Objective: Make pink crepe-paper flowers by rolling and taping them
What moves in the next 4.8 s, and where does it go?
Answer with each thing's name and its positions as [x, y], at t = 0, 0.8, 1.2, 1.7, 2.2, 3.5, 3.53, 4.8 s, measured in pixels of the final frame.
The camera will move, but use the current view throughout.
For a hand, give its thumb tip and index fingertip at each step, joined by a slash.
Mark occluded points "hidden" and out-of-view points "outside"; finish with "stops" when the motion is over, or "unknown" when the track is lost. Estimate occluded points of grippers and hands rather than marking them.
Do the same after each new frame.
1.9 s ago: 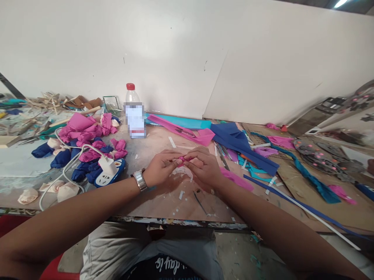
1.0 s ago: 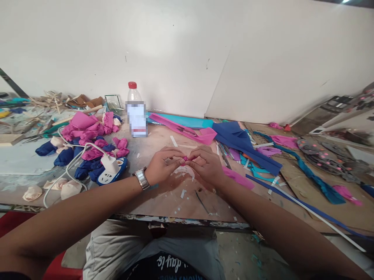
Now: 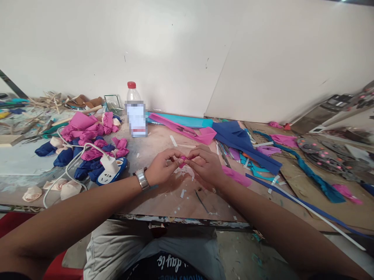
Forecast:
left hand: [185, 159]/[186, 159] [181, 152]/[178, 157] [180, 153]/[178, 157] [180, 153]/[178, 157] [180, 153]/[179, 155] [185, 158]/[184, 157] stops
right hand: [184, 160]/[188, 160] [189, 156]/[187, 153] [192, 154]/[190, 152] [190, 156]/[189, 154] [188, 156]/[187, 154] [184, 160]/[186, 157] stops

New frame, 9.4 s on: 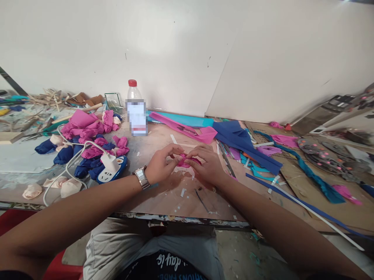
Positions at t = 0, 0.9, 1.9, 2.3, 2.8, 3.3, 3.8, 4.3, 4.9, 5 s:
pink crepe-paper strip: [185, 161] [185, 163] [185, 154] [184, 154] [184, 154] [185, 153] [185, 156] [185, 159] stops
left hand: [183, 157]/[184, 152] [187, 160]/[183, 148] [181, 149]/[176, 152] [182, 150]/[177, 156] [182, 150]/[175, 158] [182, 150]/[177, 158] [182, 153]/[178, 151] [183, 160]/[183, 154] stops
right hand: [184, 159]/[187, 160] [185, 161]/[180, 157] [189, 154]/[189, 152] [188, 155]/[188, 153] [189, 154]/[188, 152] [190, 152]/[189, 150] [188, 155]/[186, 151] [185, 160]/[180, 156] [186, 157]/[188, 158] [186, 157]/[188, 158]

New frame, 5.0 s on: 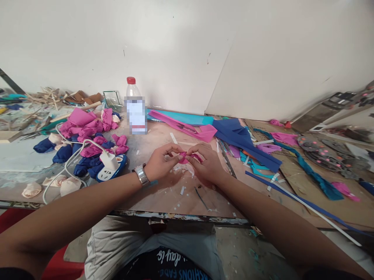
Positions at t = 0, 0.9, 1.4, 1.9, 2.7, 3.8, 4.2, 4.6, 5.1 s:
left hand: [184, 156]/[183, 153] [185, 157]/[185, 153] [184, 155]/[184, 152] [184, 156]/[185, 144] [183, 161]/[187, 148] [185, 158]/[184, 146] [183, 154]/[185, 151] [183, 154]/[185, 152] [185, 157]/[184, 154]
right hand: [185, 156]/[188, 156] [184, 155]/[187, 156] [185, 156]/[185, 156] [184, 156]/[183, 153] [187, 155]/[183, 151] [185, 158]/[180, 154] [185, 157]/[187, 156] stops

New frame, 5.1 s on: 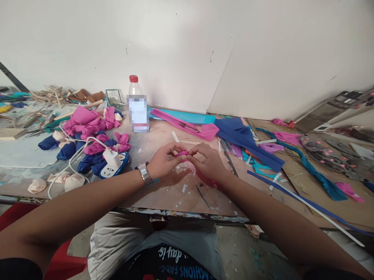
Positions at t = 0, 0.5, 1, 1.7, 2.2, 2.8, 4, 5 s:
pink crepe-paper strip: [183, 155] [184, 155] [184, 154] [184, 155] [183, 155] [184, 154] [183, 159] [183, 162]
left hand: [187, 155]/[186, 152] [187, 153]/[186, 152] [189, 157]/[192, 151] [186, 151]/[188, 150] [189, 157]/[192, 151] [188, 154]/[194, 152] [182, 150]/[184, 148] [180, 152]/[179, 149]
right hand: [186, 155]/[189, 157] [187, 156]/[188, 157] [186, 156]/[188, 157] [187, 155]/[187, 157] [187, 156]/[188, 158] [186, 155]/[188, 155] [187, 148]/[185, 144] [160, 125]/[150, 126]

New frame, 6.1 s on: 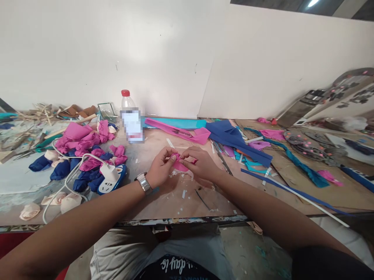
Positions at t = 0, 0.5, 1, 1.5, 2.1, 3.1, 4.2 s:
right hand: [179, 160]/[181, 160] [180, 160]/[183, 161] [180, 159]/[183, 160] [180, 158]/[184, 159] [182, 159]/[177, 155] [185, 154]/[184, 149] [181, 161]/[176, 155]

